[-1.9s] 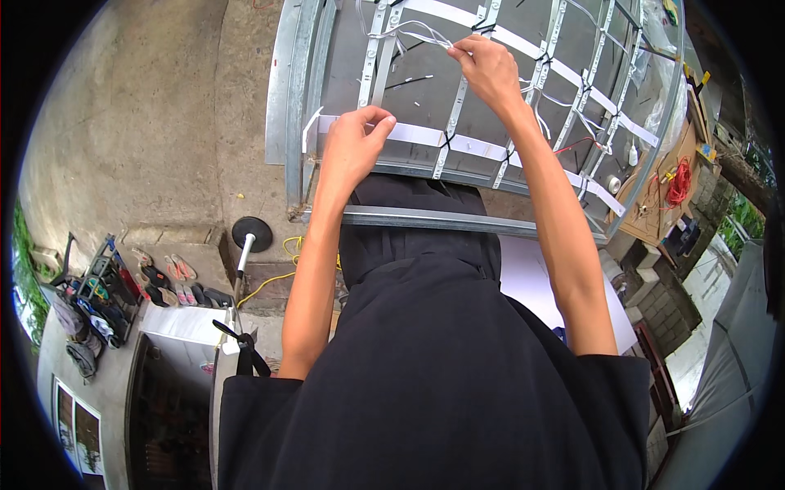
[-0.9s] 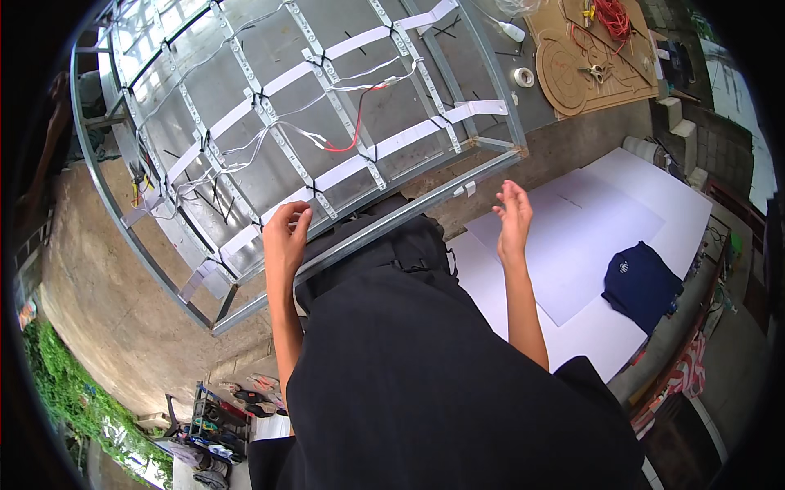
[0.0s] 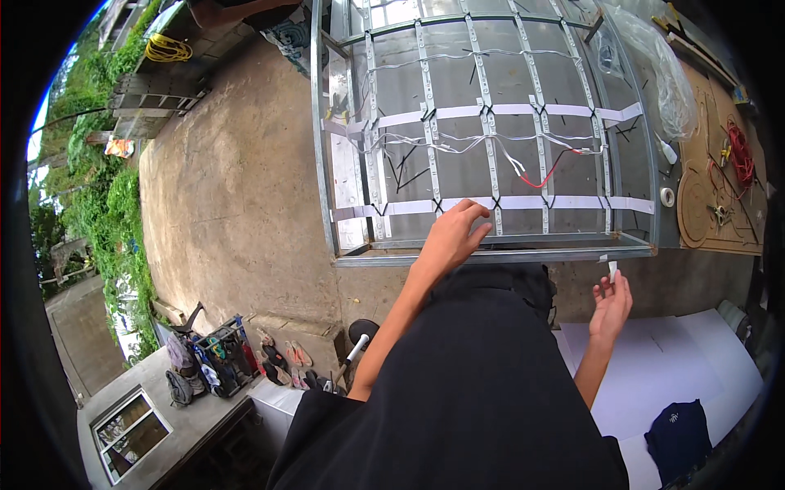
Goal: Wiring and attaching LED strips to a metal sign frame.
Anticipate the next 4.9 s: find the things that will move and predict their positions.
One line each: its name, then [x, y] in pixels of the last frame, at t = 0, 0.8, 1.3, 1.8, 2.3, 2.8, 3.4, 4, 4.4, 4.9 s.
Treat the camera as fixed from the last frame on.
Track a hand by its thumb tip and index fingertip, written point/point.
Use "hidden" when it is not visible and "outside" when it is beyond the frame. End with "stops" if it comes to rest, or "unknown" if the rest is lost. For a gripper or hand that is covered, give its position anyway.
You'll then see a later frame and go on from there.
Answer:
small strip of white tape: [612, 269] [320, 243] [303, 163] [286, 144] [296, 132] [313, 122] [326, 118] [334, 106] [340, 107] [346, 107]
left hand: [490, 225]/[486, 215] [353, 240]/[356, 240] [319, 190]/[320, 187] [298, 171]/[302, 176] [293, 157]/[297, 158] [304, 141]/[310, 140] [327, 148]/[324, 139] [337, 138]/[333, 125] [336, 136]/[337, 123] [328, 132]/[340, 122]
right hand: [616, 269]/[610, 272] [369, 247]/[370, 237] [382, 129]/[381, 128] [366, 115]/[367, 116] [362, 123]/[363, 126] [365, 132]/[366, 128] [362, 129]/[364, 125] [352, 125]/[358, 123] [364, 124]/[352, 135] [361, 127]/[352, 136]

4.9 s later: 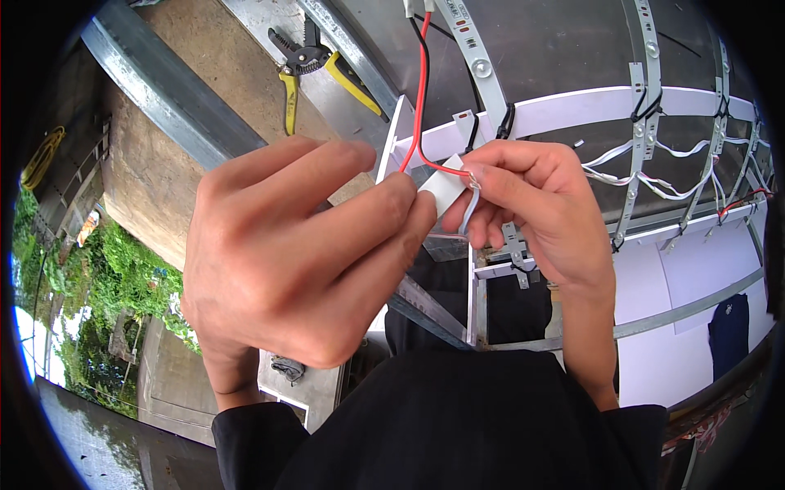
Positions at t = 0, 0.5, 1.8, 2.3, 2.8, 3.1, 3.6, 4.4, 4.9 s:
small strip of white tape: [445, 186] [444, 194] [480, 195] [481, 190] [472, 187] [474, 188] [479, 195] [490, 196] [511, 181]
spliced red and white wire: [472, 180] [476, 193] [485, 209] [484, 207] [481, 206] [483, 206] [491, 206] [495, 217] [514, 234]
left hand: [388, 245]/[411, 197] [401, 143]/[439, 116] [456, 201]/[429, 190] [474, 216]/[455, 201] [469, 210]/[456, 198] [473, 216]/[457, 199] [477, 216]/[468, 199] [484, 220]/[468, 213] [530, 230]/[497, 214]
right hand: [469, 160]/[440, 181] [468, 176]/[448, 183] [485, 200]/[479, 188] [504, 176]/[473, 188] [459, 250]/[471, 215] [461, 227]/[476, 192] [457, 229]/[490, 195] [481, 217]/[504, 208] [508, 210]/[543, 198]

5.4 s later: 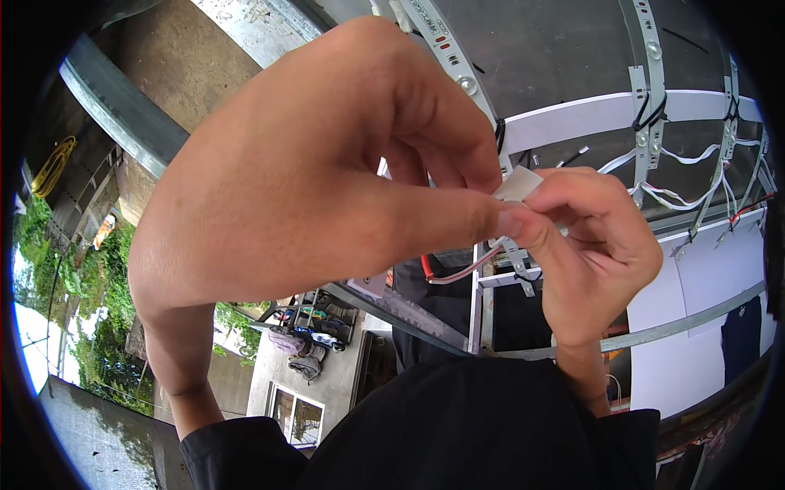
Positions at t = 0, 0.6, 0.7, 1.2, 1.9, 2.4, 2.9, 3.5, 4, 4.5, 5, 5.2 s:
small strip of white tape: [518, 187] [518, 183] [513, 176] [503, 170] [499, 171] [495, 162] [486, 162] [483, 156] [494, 160] [474, 155] [484, 156] [484, 159]
spliced red and white wire: [505, 213] [504, 200] [502, 199] [498, 189] [492, 182] [488, 175] [485, 178] [482, 172] [492, 177] [466, 172] [471, 170] [474, 170]
left hand: [493, 215]/[484, 201] [449, 200]/[445, 190] [461, 202]/[456, 189] [471, 203]/[463, 189] [467, 192]/[458, 177] [461, 176]/[462, 155] [460, 169]/[455, 141] [451, 167]/[445, 148] [462, 156]/[463, 134] [446, 167]/[446, 139] [458, 153]/[446, 149] [465, 168]/[445, 154]
right hand: [491, 225]/[528, 194] [498, 202]/[537, 126] [505, 196]/[537, 126] [511, 184]/[557, 132] [495, 190]/[547, 121] [502, 169]/[567, 143] [503, 184]/[558, 121] [495, 180]/[558, 119] [497, 176]/[556, 116] [472, 178]/[461, 150] [479, 175]/[462, 162] [480, 179]/[463, 162]

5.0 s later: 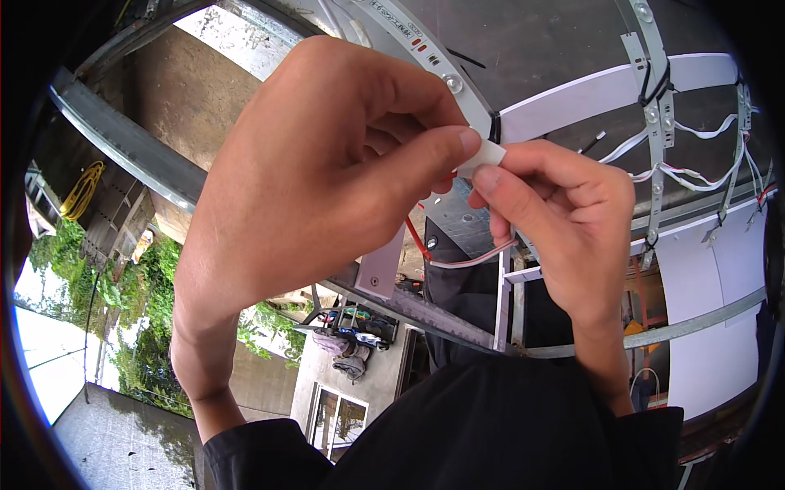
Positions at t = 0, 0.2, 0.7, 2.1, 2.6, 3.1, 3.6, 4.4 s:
small strip of white tape: [483, 156] [484, 158] [498, 152] [475, 162] [480, 175] [479, 181] [476, 194] [487, 150]
spliced red and white wire: [472, 170] [475, 171] [484, 165] [472, 173] [477, 176] [476, 181] [477, 188] [480, 165]
left hand: [455, 156]/[445, 152] [463, 170]/[445, 158] [455, 172]/[459, 147] [450, 169]/[440, 148] [455, 174]/[460, 158] [447, 172]/[456, 158] [426, 180]/[457, 174] [442, 164]/[457, 109]
right hand: [479, 176]/[464, 163] [481, 179]/[465, 163] [495, 166]/[487, 143] [471, 190]/[470, 144] [477, 197]/[480, 162] [484, 190]/[492, 162] [492, 196]/[491, 169] [491, 159]/[473, 147]

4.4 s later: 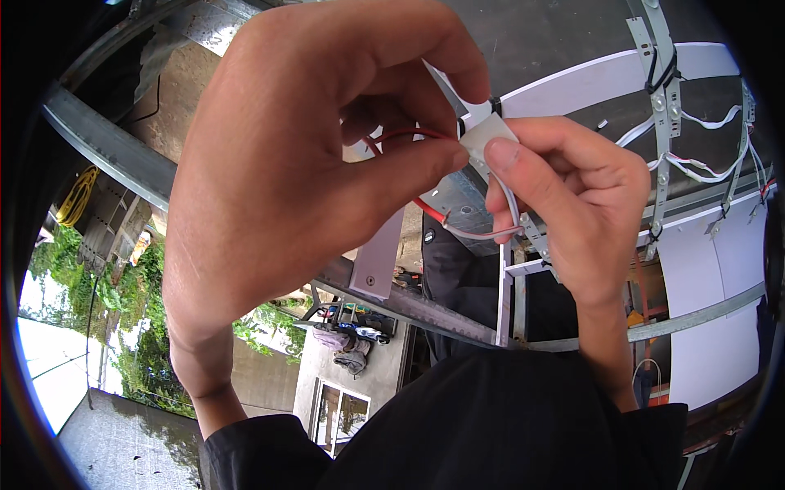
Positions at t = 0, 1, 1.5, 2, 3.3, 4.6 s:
small strip of white tape: [488, 138] [498, 148] [487, 138] [473, 142] [479, 125] [490, 181]
spliced red and white wire: [481, 154] [485, 158] [487, 157] [473, 155] [475, 158] [486, 185]
left hand: [440, 153]/[455, 95] [450, 158]/[454, 121] [465, 177]/[453, 153] [474, 166]/[461, 151] [444, 160]/[439, 133] [436, 170]/[469, 169]
right hand: [493, 147]/[473, 136] [525, 119]/[485, 129] [504, 130]/[488, 126] [487, 136]/[477, 126] [487, 133]/[453, 112] [504, 175]/[459, 151]

